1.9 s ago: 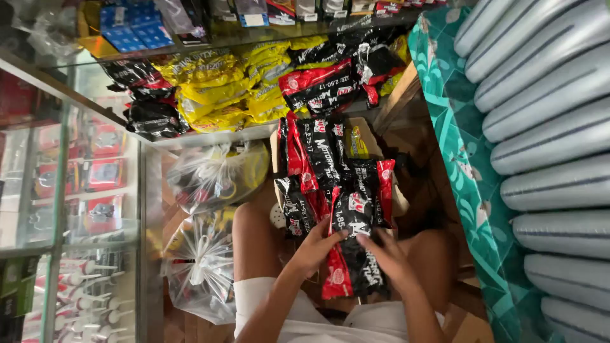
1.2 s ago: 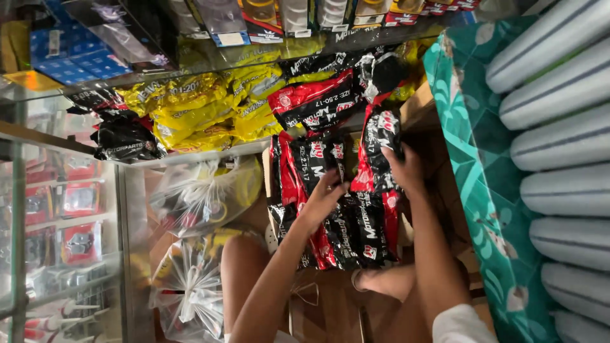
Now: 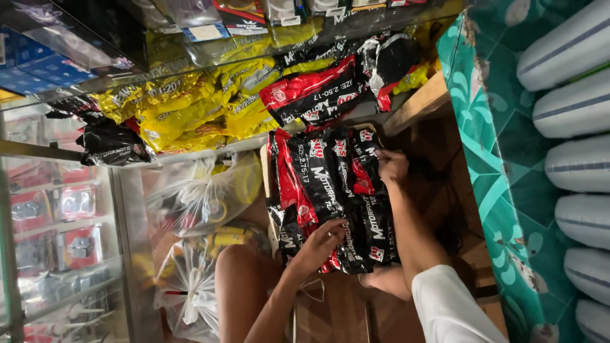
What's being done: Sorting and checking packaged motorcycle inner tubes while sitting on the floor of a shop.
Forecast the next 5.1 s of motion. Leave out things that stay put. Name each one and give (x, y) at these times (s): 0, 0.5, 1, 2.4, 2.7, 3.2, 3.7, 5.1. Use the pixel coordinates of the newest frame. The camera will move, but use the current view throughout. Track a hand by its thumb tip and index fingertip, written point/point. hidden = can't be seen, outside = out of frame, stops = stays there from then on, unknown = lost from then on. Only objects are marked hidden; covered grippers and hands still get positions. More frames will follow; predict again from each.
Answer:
black and red inner tube packet: (313, 179) (313, 179) (316, 186) outside outside outside outside outside
left hand: (339, 238)/(345, 222) (322, 232)/(325, 222) (317, 192)/(311, 189) (296, 318)/(312, 327) (314, 320)/(340, 319) (314, 331)/(328, 302) outside/(317, 298) outside/(341, 309)
right hand: (376, 151)/(381, 149) (375, 157)/(385, 149) (318, 177)/(328, 172) outside outside outside outside outside

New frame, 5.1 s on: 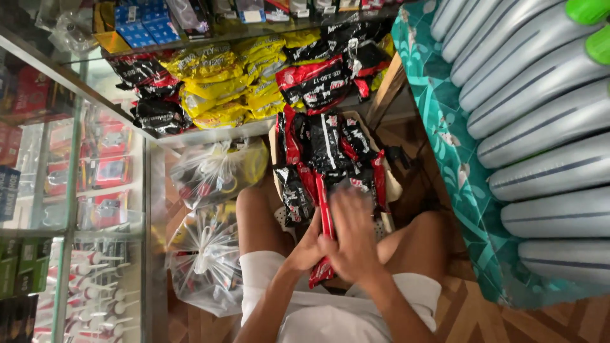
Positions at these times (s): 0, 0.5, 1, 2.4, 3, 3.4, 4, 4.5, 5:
black and red inner tube packet: (335, 219) (327, 224) (319, 202) (324, 207) (344, 188) (337, 197) (321, 196) (317, 201) (319, 218)
small grey wiping cloth: (349, 193) (350, 200) (316, 219) hidden hidden (357, 203) (327, 227) (339, 221) (352, 214)
left hand: (335, 242)/(328, 200) (336, 250)/(323, 211) (293, 200)/(321, 203) (321, 223)/(321, 200) (357, 211)/(307, 174) (341, 208)/(319, 183) (308, 196)/(316, 190) (309, 196)/(327, 192) (306, 204)/(328, 198)
right hand: (323, 234)/(338, 195) (317, 240)/(326, 196) (301, 276)/(312, 232) (348, 232)/(348, 203) (342, 232)/(357, 201) (336, 244)/(360, 191) (319, 283)/(320, 231) (338, 270)/(349, 215) (343, 257)/(359, 203)

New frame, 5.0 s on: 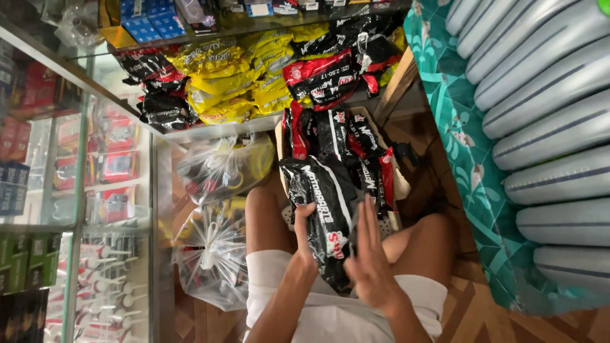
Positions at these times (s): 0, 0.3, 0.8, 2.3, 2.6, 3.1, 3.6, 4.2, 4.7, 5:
black and red inner tube packet: (322, 217) (315, 213) (325, 224) (299, 207) (327, 213) (353, 218) (359, 199) (364, 137) stops
left hand: (310, 204)/(331, 197) (301, 199)/(325, 194) (314, 219)/(333, 222) (293, 195)/(306, 192) (335, 211)/(315, 195) (348, 212)/(342, 196) (354, 191)/(347, 186) (365, 154)/(353, 143) (361, 161)/(352, 145) (357, 165)/(352, 151)
right hand: (348, 258)/(364, 204) (329, 285)/(343, 227) (325, 275)/(336, 221) (331, 265)/(333, 255) (345, 246)/(354, 221) (372, 224)/(365, 210) (370, 203)/(371, 201) (378, 140)/(374, 143) (375, 142)/(373, 147) (377, 141)/(376, 141)

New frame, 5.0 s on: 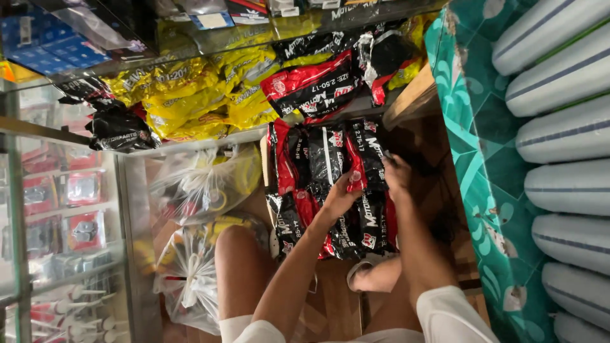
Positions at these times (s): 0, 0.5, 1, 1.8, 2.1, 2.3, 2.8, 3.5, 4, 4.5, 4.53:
black and red inner tube packet: (377, 224) (377, 224) (377, 224) (382, 218) (389, 228) (381, 253) (340, 311) outside (329, 338) outside outside
small grey wiping cloth: hidden (391, 189) hidden hidden hidden hidden (346, 296) (340, 310) (336, 321) hidden hidden
left hand: (362, 191)/(356, 170) (277, 196)/(271, 193) (311, 237)/(300, 228) (333, 299)/(316, 282) (324, 296)/(317, 282) (347, 271)/(319, 238) (323, 298)/(321, 273) (317, 329)/(320, 293) (321, 338)/(323, 299) outside/(327, 298) outside/(329, 300)
right hand: (385, 155)/(385, 155) (398, 178)/(394, 175) (355, 215)/(402, 195) (358, 217)/(382, 212) (367, 228)/(395, 222) (361, 245)/(385, 230) (355, 318)/(358, 287) outside/(350, 307) outside/(339, 320) (321, 339)/(330, 296) (319, 339)/(325, 298)

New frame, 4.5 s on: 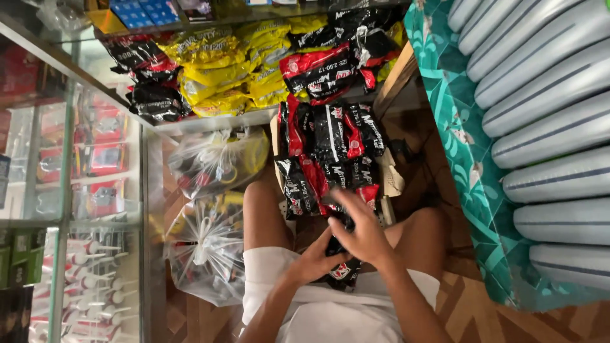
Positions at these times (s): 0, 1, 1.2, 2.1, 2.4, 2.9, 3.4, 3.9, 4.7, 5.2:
black and red inner tube packet: (345, 233) (326, 191) (338, 193) (351, 222) (346, 225) (342, 199) (362, 195) (344, 197) (324, 196) (332, 198)
left hand: (346, 255)/(334, 225) (318, 207)/(319, 196) (333, 219)/(325, 194) (350, 246)/(339, 209) (340, 242)/(336, 215) (334, 218)/(330, 199) (351, 222)/(326, 187) (350, 209)/(334, 180) (307, 211)/(334, 207) (312, 209)/(333, 209)
right hand: (332, 220)/(337, 191) (324, 264)/(338, 220) (344, 245)/(362, 206) (345, 213)/(351, 176) (336, 218)/(335, 192) (344, 235)/(354, 205) (365, 232)/(370, 206) (359, 235)/(363, 200) (322, 274)/(338, 223) (312, 257)/(327, 204)

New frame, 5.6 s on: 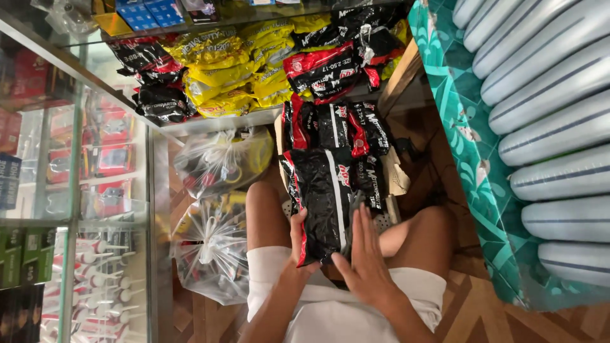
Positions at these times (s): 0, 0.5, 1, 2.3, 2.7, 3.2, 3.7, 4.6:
black and red inner tube packet: (324, 205) (340, 207) (338, 208) (351, 217) (346, 217) (338, 200) (325, 194) (336, 204)
small grey wiping cloth: (357, 202) (361, 208) (366, 213) (371, 180) (357, 180) (353, 204) (349, 226) hidden
left hand: (303, 209)/(333, 202) (312, 223)/(339, 220) (321, 226)/(340, 224) (333, 237)/(349, 223) (326, 234)/(336, 238) (313, 203)/(332, 211) (304, 196)/(329, 187) (313, 216)/(326, 215)
right hand: (332, 257)/(357, 213) (349, 244)/(377, 201) (333, 266)/(360, 222) (343, 233)/(367, 191) (335, 231)/(352, 188) (319, 266)/(322, 234) (324, 284)/(346, 237) (328, 252)/(326, 226)

